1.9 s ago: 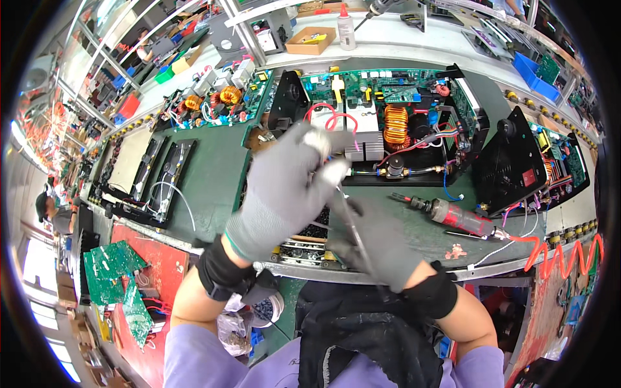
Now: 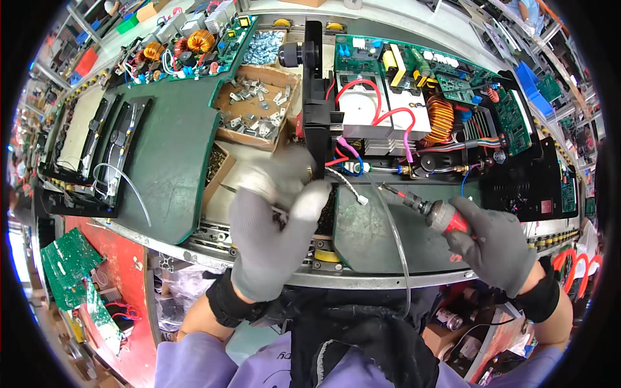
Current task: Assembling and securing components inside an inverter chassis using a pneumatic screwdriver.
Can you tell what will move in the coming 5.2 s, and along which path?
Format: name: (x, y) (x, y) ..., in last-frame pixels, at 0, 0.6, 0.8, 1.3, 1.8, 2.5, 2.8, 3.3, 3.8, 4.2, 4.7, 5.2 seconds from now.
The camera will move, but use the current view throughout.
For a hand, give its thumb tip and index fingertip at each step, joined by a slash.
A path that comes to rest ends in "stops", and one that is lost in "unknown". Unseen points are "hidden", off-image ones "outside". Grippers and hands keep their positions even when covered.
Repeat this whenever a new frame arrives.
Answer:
red and silver pneumatic screwdriver: (454, 221) (478, 281) (483, 279) (486, 255) (497, 221) (495, 202) (489, 200) (491, 199) (489, 199) (499, 194) (484, 202) (489, 197)
assembled inverter chassis with copper coil: (417, 112) (417, 112) (417, 112) (417, 112) (406, 114) (405, 123) (401, 129) (404, 133) (392, 139) (394, 140) (388, 140) (389, 140)
left hand: (329, 193)/(304, 157) (429, 206)/(424, 217) (438, 206)/(435, 218) (466, 167)/(458, 159) (486, 77)/(470, 50) (489, 74)/(449, 77) (449, 99)/(437, 104) (456, 122)/(454, 128) (450, 130)/(448, 134) (430, 121)/(425, 125) (385, 87)/(379, 88) (380, 80)/(373, 81)
right hand: (452, 236)/(459, 205) (458, 294)/(464, 263) (459, 292)/(463, 263) (468, 261)/(451, 246) (470, 215)/(454, 219) (472, 203)/(454, 209) (468, 210)/(455, 211) (468, 210)/(455, 209) (472, 206)/(455, 234) (491, 194)/(469, 237) (463, 210)/(451, 219) (476, 201)/(452, 209)

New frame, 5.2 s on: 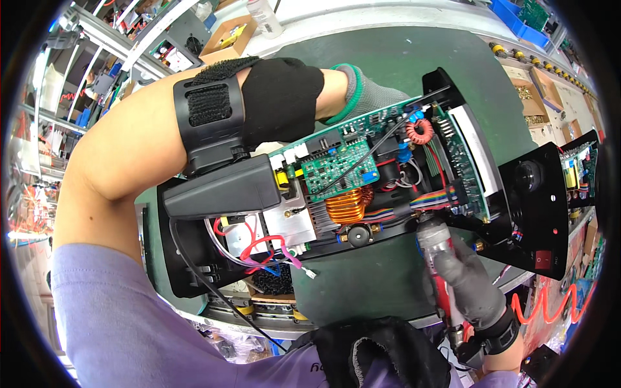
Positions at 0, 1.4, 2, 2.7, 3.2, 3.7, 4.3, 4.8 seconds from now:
red and silver pneumatic screwdriver: (441, 267) (445, 268) (440, 261) (449, 278) (459, 312) (554, 285) hidden hidden
assembled inverter chassis with copper coil: (338, 194) (334, 193) (334, 192) (333, 195) (328, 198) (328, 198) (312, 174) (306, 166)
left hand: (307, 131)/(304, 131) (419, 58)/(415, 53) (414, 125)/(403, 79) (414, 123)/(408, 79) (413, 108)/(390, 41) (392, 295)/(407, 269) (404, 205)/(397, 194) (394, 201)/(385, 199)
right hand: (439, 257)/(427, 251) (428, 283)/(439, 242) (417, 273)/(436, 234) (468, 250)/(436, 259) (461, 331)/(449, 288) (551, 287)/(560, 282) (554, 273)/(564, 265) (539, 198)/(540, 194)

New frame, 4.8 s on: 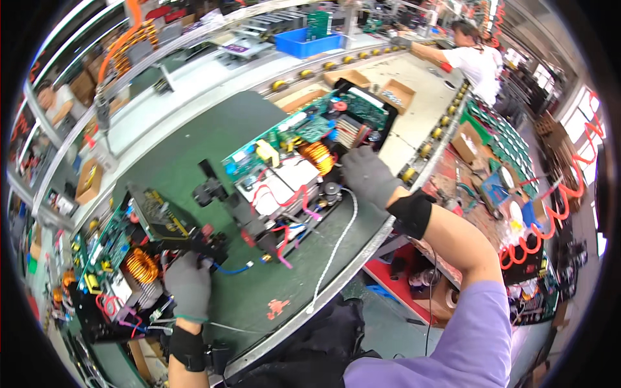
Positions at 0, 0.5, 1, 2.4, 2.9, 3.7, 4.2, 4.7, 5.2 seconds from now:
small steel wrench: hidden hidden hidden (382, 165) (384, 171) (393, 174) (289, 280) (238, 252) (239, 254)
left hand: (205, 259)/(197, 261) (202, 262)/(196, 259) (204, 264)/(195, 266) (257, 177)/(257, 150) (251, 176)/(262, 144) (190, 172)/(183, 143) (90, 269)/(78, 254) (104, 266)/(91, 253) (100, 268)/(93, 257)
right hand: (350, 176)/(351, 172) (444, 159)/(444, 152) (461, 172)/(465, 171) (395, 169)/(398, 168) (391, 178)/(392, 175) (401, 183)/(403, 176) (295, 301)/(293, 288) (247, 265)/(258, 255) (243, 269)/(255, 263)

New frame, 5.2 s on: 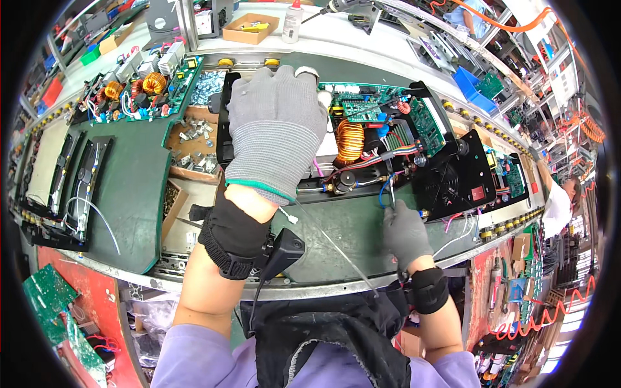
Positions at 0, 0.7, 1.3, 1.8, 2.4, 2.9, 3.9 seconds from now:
assembled inverter chassis with copper coil: (338, 139) (337, 138) (335, 139) (339, 139) (340, 138) (350, 133) (331, 121)
small steel wrench: (392, 197) (410, 193) (404, 197) (422, 256) hidden hidden hidden
left hand: (301, 98)/(300, 82) (308, 98)/(296, 77) (301, 103)/(295, 82) (299, 97)/(293, 81) (304, 99)/(298, 73) (234, 170)/(146, 130) (278, 178)/(263, 168)
right hand: (388, 210)/(394, 213) (410, 203)/(415, 212) (400, 203)/(400, 213) (421, 265)/(425, 250) (505, 271)/(514, 264) (452, 224)/(454, 216) (388, 169)/(399, 157)

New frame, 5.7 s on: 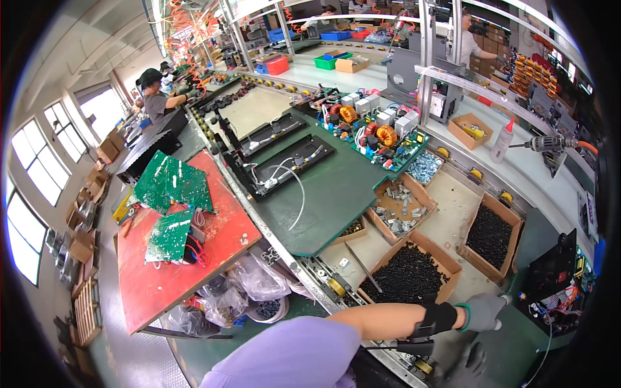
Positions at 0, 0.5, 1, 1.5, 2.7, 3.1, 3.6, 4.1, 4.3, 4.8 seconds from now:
green work pallet: (529, 325) (532, 354) hidden hidden hidden hidden hidden hidden hidden hidden
green work pallet: (325, 175) (325, 175) (319, 176) (355, 202) (466, 301) (471, 293) stops
black L-shaped chassis frame: (286, 167) (286, 167) (286, 167) (286, 167) (506, 370) (512, 368) (534, 339) stops
black L-shaped chassis frame: (264, 136) (264, 136) (264, 136) (264, 136) (264, 136) (264, 136) (417, 283) (412, 274) (421, 276) (431, 303)
left hand: (492, 323)/(507, 292) (351, 234)/(352, 212) (323, 228)/(321, 203) (359, 263)/(358, 235) (386, 351)/(384, 351) (385, 320)/(375, 300) (418, 329)/(424, 296) (486, 262)/(479, 248) (456, 246)/(458, 238) (432, 256)/(418, 254)
right hand: (443, 364)/(471, 344) (484, 387)/(506, 370) unknown

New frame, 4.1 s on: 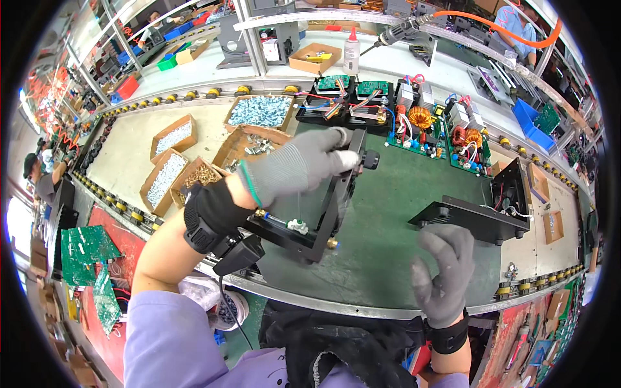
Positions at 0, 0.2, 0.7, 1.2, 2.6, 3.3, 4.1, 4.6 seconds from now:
black L-shaped chassis frame: (310, 213) (322, 210) (334, 229) (339, 233) (332, 206) (321, 192) (329, 190) (329, 190)
left hand: (355, 166)/(345, 157) (316, 168)/(320, 159) (308, 188)/(296, 193) (318, 190)/(339, 165) (422, 128)/(436, 134) (228, 186)/(220, 183) (377, 282)/(397, 255) (362, 298)/(387, 269)
right hand: (414, 258)/(428, 235) (350, 258)/(351, 227) (357, 249)/(357, 231) (365, 254)/(361, 234) (364, 224)/(351, 197) (358, 215)/(352, 173) (464, 194)/(473, 166) (475, 128)/(483, 138)

